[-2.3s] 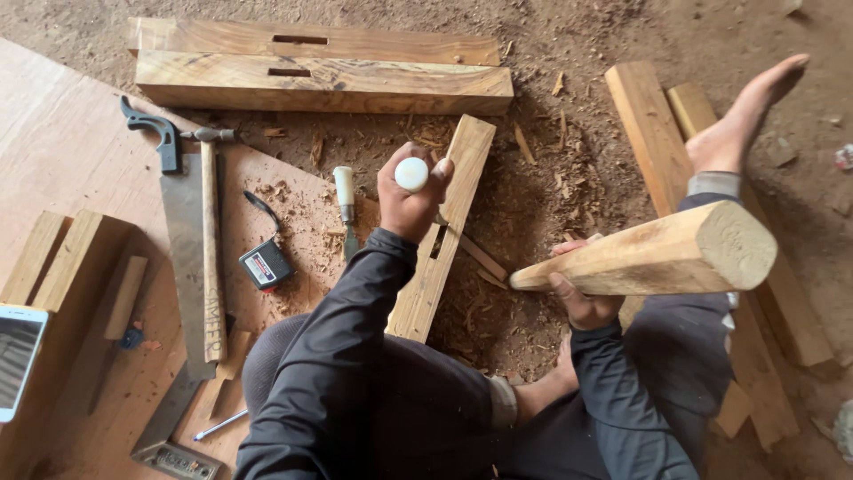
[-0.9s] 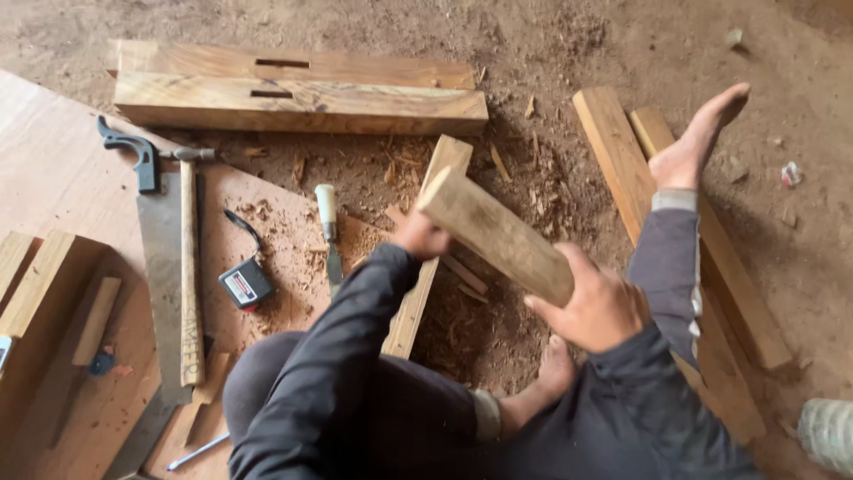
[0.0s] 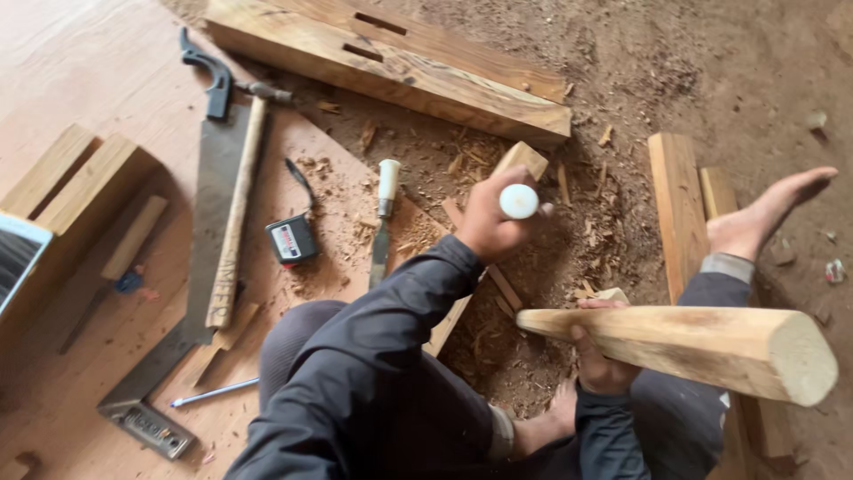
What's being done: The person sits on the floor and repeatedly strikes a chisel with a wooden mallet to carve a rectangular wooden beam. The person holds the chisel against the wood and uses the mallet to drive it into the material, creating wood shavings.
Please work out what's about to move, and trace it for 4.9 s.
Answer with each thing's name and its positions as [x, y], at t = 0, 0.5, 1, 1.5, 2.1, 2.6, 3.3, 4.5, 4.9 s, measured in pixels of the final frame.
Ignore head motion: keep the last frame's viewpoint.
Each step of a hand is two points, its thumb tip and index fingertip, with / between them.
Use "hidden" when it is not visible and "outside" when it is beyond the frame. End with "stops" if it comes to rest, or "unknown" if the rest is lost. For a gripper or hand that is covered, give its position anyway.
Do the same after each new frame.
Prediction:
wooden club mallet: [680, 344] [675, 337] [675, 348] [764, 363] [569, 279] [694, 365] [697, 316] [796, 348] [630, 256]
chisel with white round-topped handle: [517, 203] [525, 210] [518, 208] [551, 219] [543, 214] [536, 210] [527, 175] [535, 245] [514, 231]
left hand: [549, 206]/[530, 201] [557, 217]/[540, 209] [551, 220]/[534, 217] [564, 235]/[558, 229] [531, 242]/[552, 221] [564, 218]/[548, 212] [568, 179]/[544, 181] [567, 253]/[546, 250] [540, 243]/[534, 238]
right hand: [574, 327]/[614, 303] [575, 320]/[615, 297] [571, 327]/[603, 307] [619, 358]/[657, 328] [582, 352]/[625, 309] [585, 320]/[613, 301] [597, 302]/[636, 278] [665, 363]/[735, 315] [632, 342]/[678, 287]

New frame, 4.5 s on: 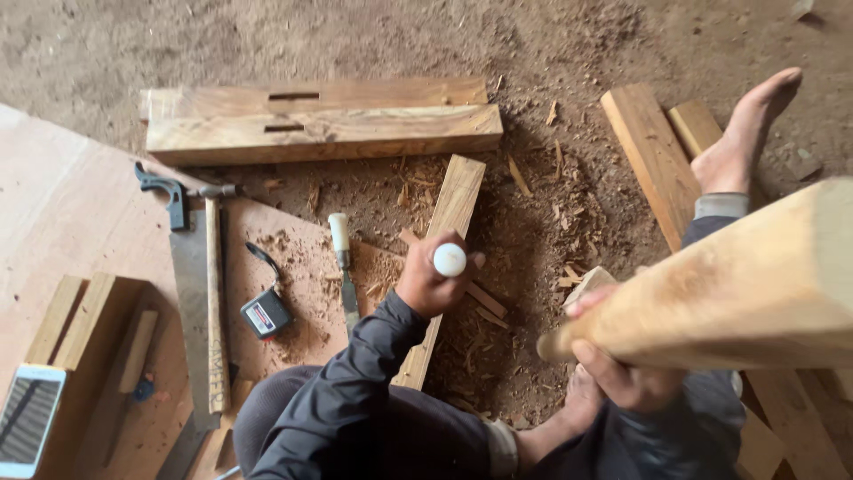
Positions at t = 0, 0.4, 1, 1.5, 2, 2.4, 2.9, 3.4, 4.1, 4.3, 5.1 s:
wooden club mallet: [713, 296] [527, 246] [587, 263] [636, 273] [651, 256] [652, 257] [652, 254] [644, 258] [648, 260] [644, 254] [635, 257]
chisel with white round-topped handle: [449, 261] [439, 250] [446, 230] [458, 253] [413, 243] [429, 244] [467, 268] [412, 237] [457, 192] [484, 233] [392, 245]
left hand: [483, 258]/[462, 262] [467, 252]/[462, 249] [439, 213]/[460, 221] [486, 244]/[471, 254] [454, 226]/[433, 230] [463, 236]/[442, 242] [491, 269]/[480, 248] [443, 230]/[432, 229] [477, 211]/[468, 206] [488, 235]/[488, 216] [427, 230]/[410, 237]
right hand: [588, 350]/[639, 278] [557, 334]/[587, 262] [543, 320]/[584, 275] [557, 303]/[575, 284] [565, 283]/[597, 249] [566, 284]/[595, 250] [555, 285]/[572, 262] [549, 289]/[568, 261] [546, 291]/[554, 272] [547, 292]/[564, 267] [546, 291]/[568, 263]

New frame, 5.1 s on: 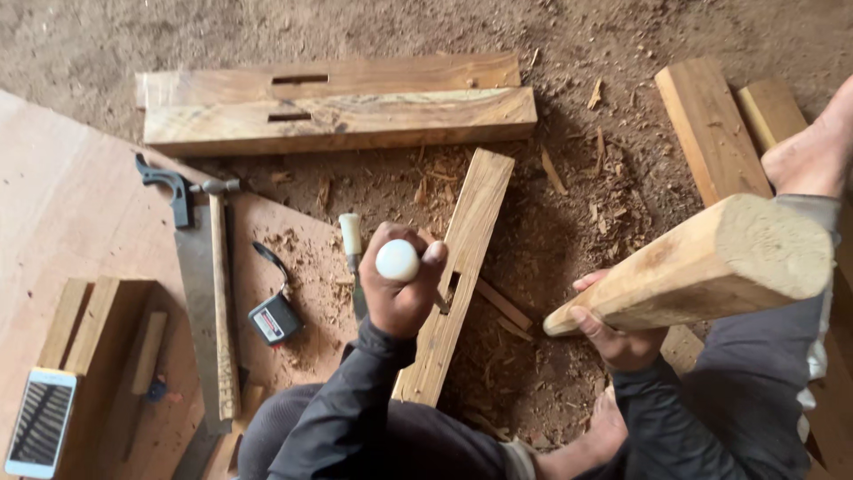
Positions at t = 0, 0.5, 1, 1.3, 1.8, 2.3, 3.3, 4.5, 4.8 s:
wooden club mallet: [686, 276] [691, 285] [682, 279] [686, 286] [665, 282] [666, 299] [518, 283] [658, 273] [648, 266]
chisel with white round-topped handle: [400, 264] [425, 268] [474, 267] [443, 255] [466, 285] [468, 297] hidden [489, 260] [484, 248]
left hand: [439, 247]/[420, 254] [463, 257]/[446, 270] [506, 257]/[491, 264] [476, 249]/[458, 255] [489, 279]/[472, 282] [494, 284]/[478, 289] [474, 264]/[482, 237] [515, 262]/[496, 264] [512, 232]/[493, 237]
right hand: [576, 309]/[604, 277] [576, 313]/[609, 278] [572, 312]/[588, 289] [571, 318]/[594, 286] [574, 318]/[595, 287] [567, 321]/[582, 294] [569, 343]/[579, 275] [567, 298]/[585, 265] [566, 300]/[581, 268]

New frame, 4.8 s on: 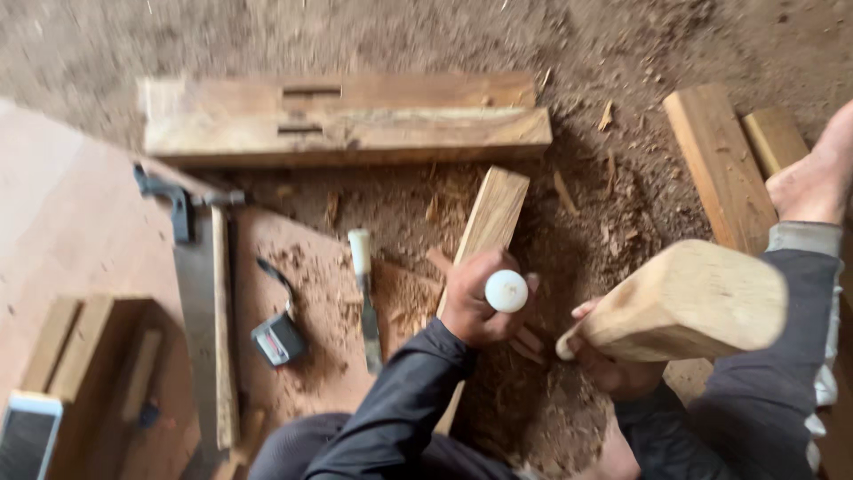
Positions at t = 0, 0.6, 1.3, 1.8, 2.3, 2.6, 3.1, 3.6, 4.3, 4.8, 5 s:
wooden club mallet: [664, 309] [681, 288] [675, 288] [687, 289] [664, 312] [580, 315] [589, 295] [666, 336] [723, 380] [724, 366] [703, 331]
chisel with white round-topped handle: [505, 292] [481, 276] [450, 296] [494, 309] [496, 312] [485, 323] [482, 258] [499, 290] [456, 275] [486, 311] [482, 316]
left hand: [535, 276]/[516, 281] [512, 277]/[492, 282] [491, 275]/[470, 285] [524, 303]/[503, 305] [518, 315]/[506, 304] [500, 322]/[499, 293] [502, 272]/[497, 259] [523, 290]/[506, 289] [488, 271]/[471, 278] [511, 308]/[492, 310] [505, 314]/[487, 314]
right hand: [578, 338]/[596, 308] [591, 325]/[636, 276] [589, 313]/[597, 297] [590, 328]/[638, 274] [617, 373]/[624, 302] [620, 384]/[638, 293] [598, 376]/[631, 308] [602, 386]/[625, 320] [600, 362]/[607, 342] [603, 357]/[630, 322] [609, 395]/[623, 330]

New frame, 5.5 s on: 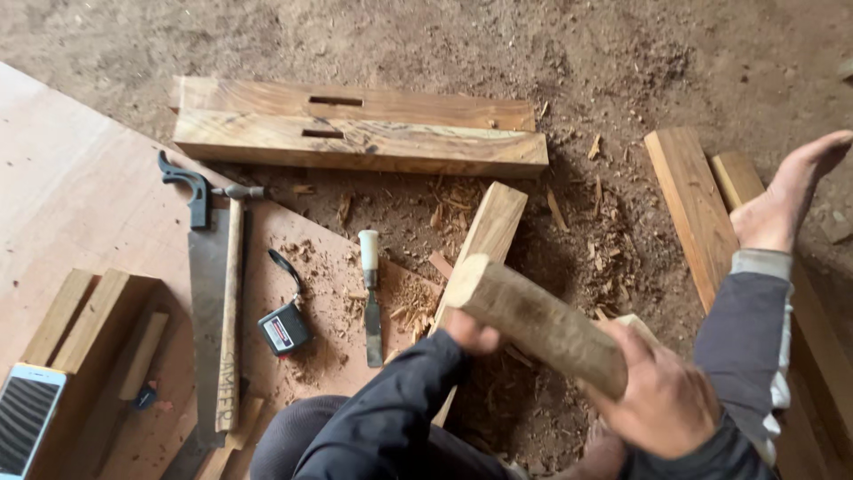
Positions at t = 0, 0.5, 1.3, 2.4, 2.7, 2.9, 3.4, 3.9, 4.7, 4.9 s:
wooden club mallet: [546, 327] [698, 373] [701, 354] [696, 392] [695, 392] [682, 393] [692, 385] [676, 385] [550, 332] [626, 340]
chisel with white round-topped handle: [483, 292] [479, 258] [484, 308] [487, 290] [498, 305] [502, 301] [474, 268] [487, 302] [512, 286] [517, 284]
left hand: [512, 313]/[520, 295] [509, 256]/[489, 259] [508, 303]/[490, 309] [517, 289]/[497, 291] [522, 309]/[507, 307] [516, 309]/[511, 300] [501, 264]/[484, 269] [513, 301]/[494, 306] [512, 312]/[514, 280] [526, 287]/[513, 281]
right hand: [584, 388]/[605, 317] [594, 377]/[605, 350] [597, 399]/[619, 350] [590, 378]/[627, 343] [588, 377]/[625, 341] [587, 381]/[625, 344] [581, 375]/[606, 343] [571, 377]/[603, 341] [574, 398]/[601, 335] [574, 389]/[602, 344]

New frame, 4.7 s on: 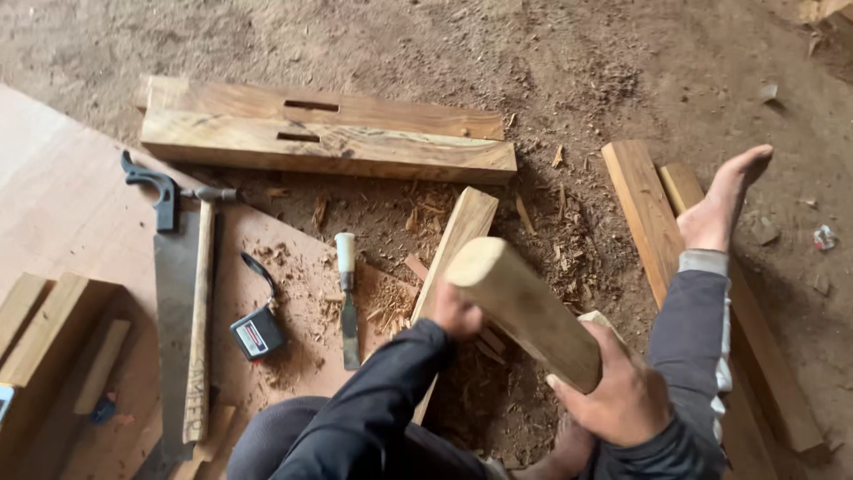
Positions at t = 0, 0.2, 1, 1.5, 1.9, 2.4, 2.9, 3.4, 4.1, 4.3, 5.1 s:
wooden club mallet: [533, 317] [603, 324] [631, 337] [629, 324] [622, 334] [631, 340] [688, 390] [654, 398] [682, 393] [683, 391] [681, 411]
chisel with white round-topped handle: [498, 273] [502, 271] [485, 270] [486, 264] [497, 279] [456, 225] [481, 256] [502, 287] [480, 282] [490, 285] [519, 265]
left hand: [496, 300]/[498, 269] [511, 274]/[499, 268] [509, 268]/[494, 269] [507, 264]/[494, 264] [508, 277]/[508, 262] [475, 232]/[465, 213] [517, 251]/[496, 252] [534, 283]/[516, 288] [517, 277]/[504, 281] [520, 280]/[509, 283] [538, 271]/[529, 270]
right hand: [555, 379]/[581, 319] [555, 371]/[581, 328] [551, 351]/[581, 320] [552, 343]/[584, 312] [545, 351]/[580, 318] [553, 357]/[582, 328] [600, 376]/[618, 356] [585, 382]/[614, 359] [600, 379]/[625, 359] [598, 376]/[618, 357] [597, 390]/[632, 359]

